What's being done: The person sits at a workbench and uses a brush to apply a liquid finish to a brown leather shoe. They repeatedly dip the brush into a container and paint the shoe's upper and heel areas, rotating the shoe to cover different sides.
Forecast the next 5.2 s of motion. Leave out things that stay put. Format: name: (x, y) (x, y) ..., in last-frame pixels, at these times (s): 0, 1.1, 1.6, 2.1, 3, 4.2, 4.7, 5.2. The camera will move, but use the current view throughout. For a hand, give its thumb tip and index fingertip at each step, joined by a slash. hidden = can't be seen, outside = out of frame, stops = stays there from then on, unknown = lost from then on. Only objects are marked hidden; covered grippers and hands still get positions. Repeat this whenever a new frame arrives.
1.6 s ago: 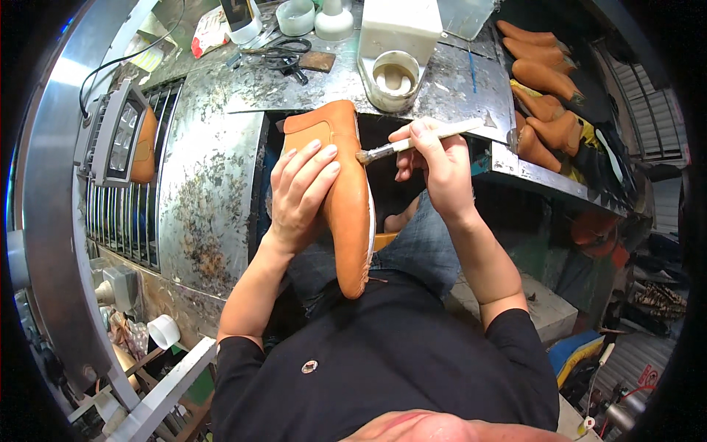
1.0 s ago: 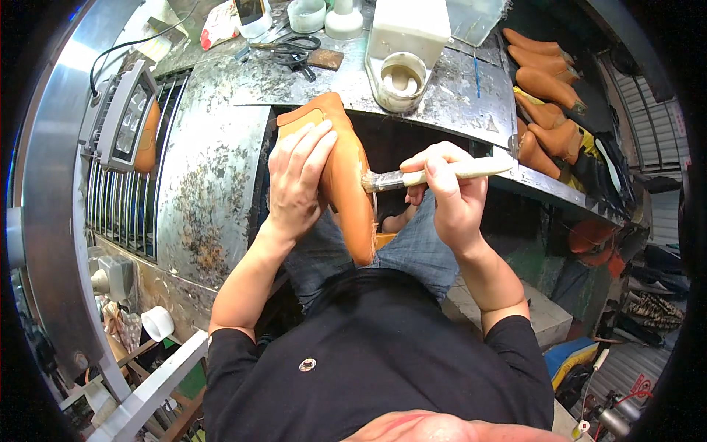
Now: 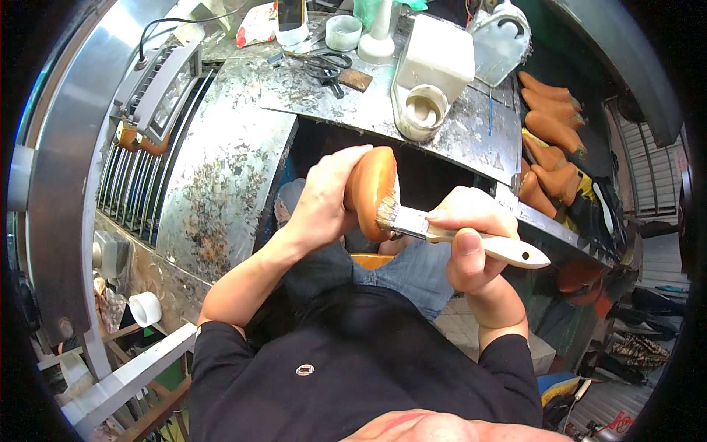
flat brush with cream handle: (458, 234) (449, 185) (455, 125) (452, 137) (429, 198) (423, 228) (460, 119) (458, 131)
brown leather ankle boot: (372, 193) (371, 209) (365, 202) (370, 206) (358, 204) (359, 203) (339, 195) (331, 216)
left hand: (376, 203)/(373, 151) (369, 234)/(378, 188) (369, 201)/(363, 170) (380, 216)/(374, 172) (353, 171)/(370, 169) (346, 146)/(392, 158) (296, 167)/(331, 160) (334, 205)/(319, 176)
right hand: (450, 233)/(435, 218) (439, 176)/(429, 185) (449, 124)/(445, 120) (444, 125)/(425, 135) (410, 189)/(402, 196) (395, 230)/(377, 229) (447, 114)/(443, 119) (457, 127)/(453, 119)

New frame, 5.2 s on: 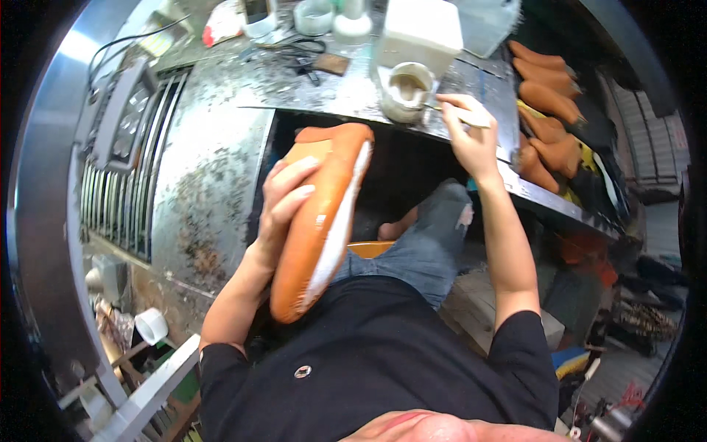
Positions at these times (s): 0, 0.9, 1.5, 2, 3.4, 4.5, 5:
flat brush with cream handle: (453, 112) (464, 103) (479, 117) (459, 147) (442, 188) (438, 176) (441, 148)
brown leather ankle boot: (320, 215) (334, 231) (341, 220) (349, 211) (341, 201) (342, 192) (340, 198)
left hand: (323, 202)/(303, 174) (345, 225)/(328, 209) (343, 224)/(340, 214) (349, 222)/(342, 221) (347, 204)/(356, 197) (343, 193)/(347, 185) (341, 206)/(337, 203)
right hand: (451, 107)/(447, 99) (458, 100)/(454, 90) (475, 109)/(464, 104) (456, 135)/(436, 137) (456, 172)/(429, 173) (436, 162)/(411, 167) (439, 133)/(413, 136)

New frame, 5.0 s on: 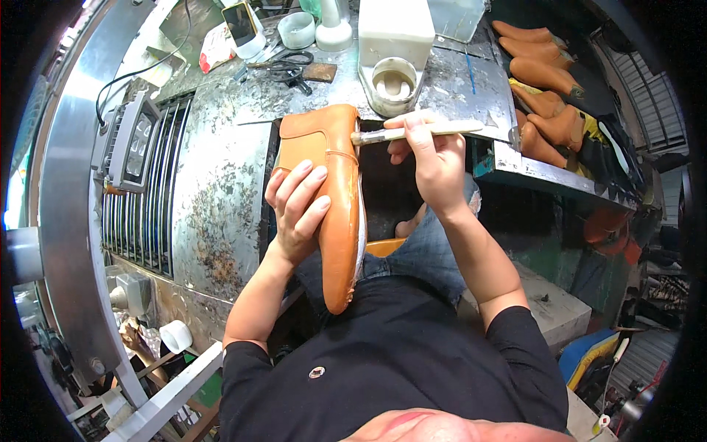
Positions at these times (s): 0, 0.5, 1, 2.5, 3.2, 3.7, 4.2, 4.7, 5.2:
flat brush with cream handle: (418, 131) (418, 149) (437, 155) (352, 146) (327, 173) (325, 183) (449, 177) (474, 182) (469, 175)
brown leather ankle boot: (331, 197) (335, 196) (323, 204) (239, 208) (242, 227) (225, 224) (179, 211) (142, 200) (114, 191)
left hand: (336, 205)/(327, 201) (335, 203)/(331, 198) (330, 186)/(317, 155) (235, 172)/(255, 165) (246, 178)/(274, 168) (231, 180)/(234, 169) (165, 156)/(149, 160) (162, 143)/(152, 152) (290, 195)/(284, 175)
right hand: (411, 118)/(390, 126) (408, 136)/(390, 146) (447, 141)/(415, 149) (346, 136)/(328, 138) (306, 172)/(302, 178) (316, 178)/(304, 184) (449, 171)/(436, 173) (472, 180)/(465, 171) (462, 181)/(458, 159)

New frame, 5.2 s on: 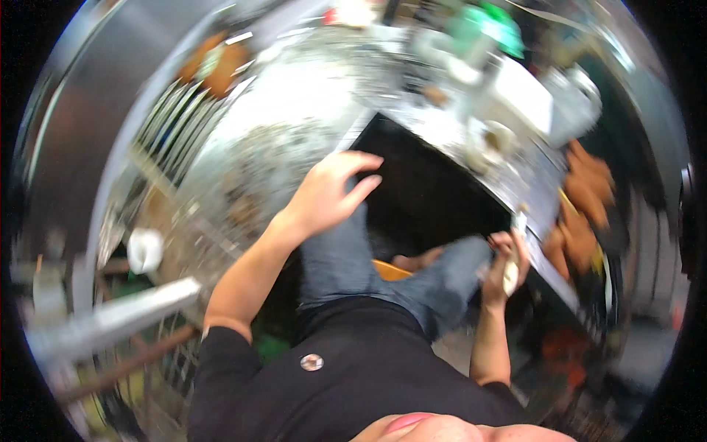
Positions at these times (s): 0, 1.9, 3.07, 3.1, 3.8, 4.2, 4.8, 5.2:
flat brush with cream handle: (515, 249) (631, 259) (513, 173) (513, 174) (491, 197) (493, 211) (488, 242) (488, 256)
brown leather ankle boot: (585, 201) (543, 280) (383, 244) (387, 243) (408, 221) (406, 211) stops
left hand: (374, 184)/(376, 162) (445, 273)/(456, 226) (403, 242)/(410, 204) (403, 235)/(409, 198) (404, 220)/(420, 205) (400, 208)/(420, 188) (391, 197)/(413, 165) (395, 200)/(413, 163)
right hand: (508, 251)/(513, 232) (613, 271)/(628, 228) (509, 174)/(507, 165) (508, 176)/(507, 166) (495, 186)/(472, 190) (496, 200)/(473, 203) (487, 230)/(466, 231) (489, 248)/(466, 243)

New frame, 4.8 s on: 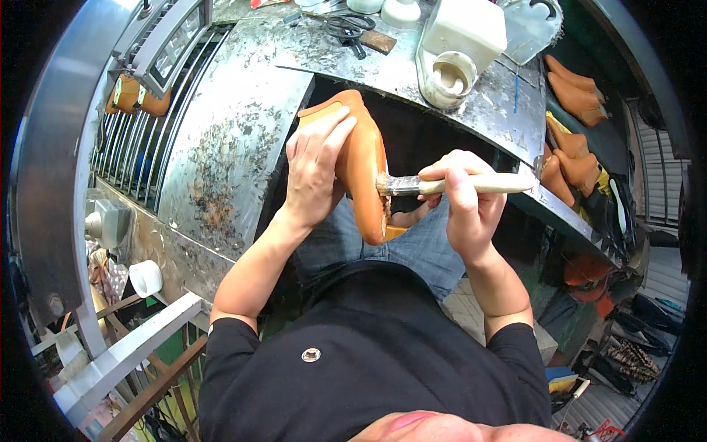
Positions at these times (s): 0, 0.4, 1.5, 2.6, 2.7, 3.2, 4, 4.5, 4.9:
flat brush with cream handle: (453, 185) (455, 202) (470, 164) (480, 96) (482, 97) (506, 97) (445, 108) (438, 165) (437, 183)
brown leather ankle boot: (357, 161) (362, 165) (385, 191) (371, 187) (371, 185) (372, 180) (365, 188) (362, 179) (365, 175)
left hand: (345, 158)/(352, 119) (352, 160)/(354, 118) (384, 248)/(399, 195) (364, 179)/(369, 159) (369, 179)/(371, 157) (379, 179)/(370, 146) (369, 173)/(379, 150) (350, 144)/(371, 142) (344, 128)/(372, 138)
right hand: (447, 171)/(424, 177) (450, 193)/(426, 192) (457, 156)/(436, 146) (472, 95)/(469, 87) (474, 97)/(470, 87) (511, 92)/(495, 89) (426, 96)/(415, 108) (417, 159)/(410, 164) (415, 175)/(412, 187)

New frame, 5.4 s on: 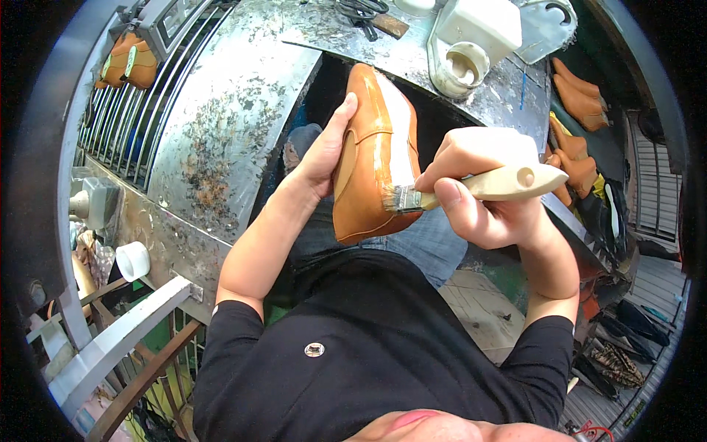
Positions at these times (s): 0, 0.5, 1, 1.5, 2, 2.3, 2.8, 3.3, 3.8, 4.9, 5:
flat brush with cream handle: (473, 189) (478, 184) (469, 119) (480, 170) (497, 98) (493, 89) (515, 93) (473, 129) (485, 169) (495, 93) (500, 100)
brown leather ankle boot: (376, 157) (368, 162) (370, 142) (363, 146) (346, 144) (361, 148) (364, 148) (359, 147) (355, 154) (362, 167) (370, 164)
left hand: (352, 95)/(392, 111) (360, 96)/(416, 112) (343, 78)/(381, 95) (343, 84)/(404, 104) (311, 90)/(362, 103) (324, 93)/(370, 110) (343, 89)/(367, 109) (339, 88)/(365, 107) (340, 93)/(383, 112) (369, 164)/(361, 121) (363, 163)/(365, 142)
right hand: (439, 183)/(432, 183) (434, 191)/(418, 185) (435, 114)/(434, 130) (437, 168)/(423, 165) (491, 88)/(473, 92) (488, 89)/(484, 80) (516, 85)/(495, 85) (449, 123)/(437, 134) (451, 164)/(434, 158) (486, 91)/(484, 83) (495, 96)/(491, 87)

